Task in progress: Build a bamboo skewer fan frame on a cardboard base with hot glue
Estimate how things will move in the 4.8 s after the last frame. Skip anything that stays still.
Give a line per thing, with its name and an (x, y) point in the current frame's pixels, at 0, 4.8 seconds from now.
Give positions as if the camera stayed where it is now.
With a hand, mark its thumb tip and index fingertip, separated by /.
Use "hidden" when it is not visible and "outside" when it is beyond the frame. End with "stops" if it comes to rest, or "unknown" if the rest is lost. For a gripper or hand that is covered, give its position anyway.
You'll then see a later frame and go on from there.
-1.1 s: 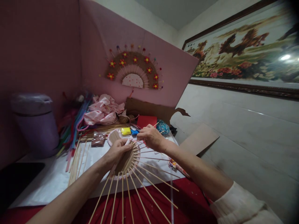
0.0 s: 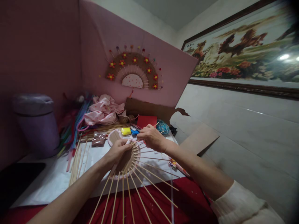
thin pink ribbon: (140, 141) (146, 155)
right hand: (143, 138)/(140, 142) (151, 159)/(148, 156)

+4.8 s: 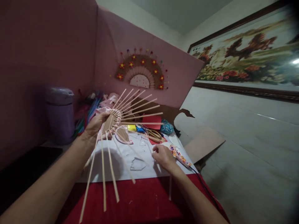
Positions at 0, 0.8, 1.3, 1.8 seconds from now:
bamboo skewer fan frame on cardboard base: hidden (131, 146) (135, 149) (141, 158)
thin pink ribbon: (150, 149) (150, 143) (154, 144) (157, 144)
right hand: (155, 154)/(153, 151) (154, 144)/(153, 147) (156, 140)/(154, 144) (161, 139)/(158, 139)

